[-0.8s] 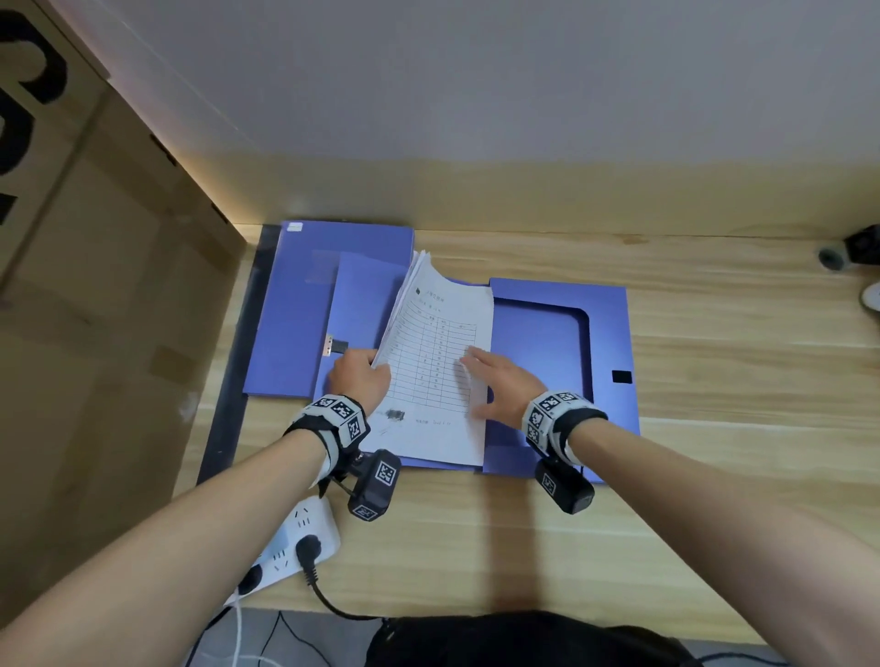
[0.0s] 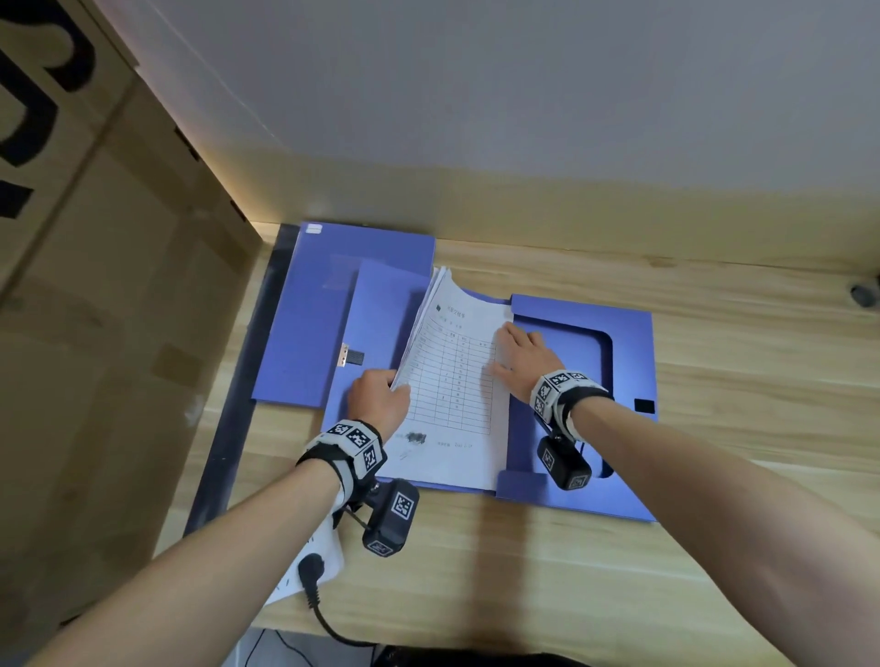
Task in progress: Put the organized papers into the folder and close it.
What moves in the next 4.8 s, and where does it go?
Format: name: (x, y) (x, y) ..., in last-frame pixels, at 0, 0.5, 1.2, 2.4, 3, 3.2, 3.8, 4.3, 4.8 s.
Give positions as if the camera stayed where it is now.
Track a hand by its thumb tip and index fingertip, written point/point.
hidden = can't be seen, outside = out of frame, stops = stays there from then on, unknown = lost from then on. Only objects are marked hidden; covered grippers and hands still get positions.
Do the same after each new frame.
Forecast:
stack of printed papers: (451, 385) (465, 384) (556, 396) (588, 399) (584, 404) (584, 404) (584, 404) hidden hidden
blue box folder: (575, 406) (575, 406) (579, 406) (602, 408) (612, 420) (611, 423) (638, 436) (665, 422) (618, 406)
left hand: (401, 385)/(407, 396) (417, 389)/(423, 397) (507, 415)/(517, 413) (570, 407)/(537, 382) (426, 422)/(387, 390) (377, 434)/(322, 411) (517, 417)/(539, 406) (692, 411)/(636, 405) (568, 435)/(521, 406)
right hand: (494, 364)/(502, 344) (517, 356)/(517, 334) (615, 404)/(609, 367) (648, 398)/(659, 372) (634, 453)/(630, 409) (633, 457)/(629, 419) (644, 444)/(636, 412) (711, 395)/(680, 418) (679, 428)/(696, 450)

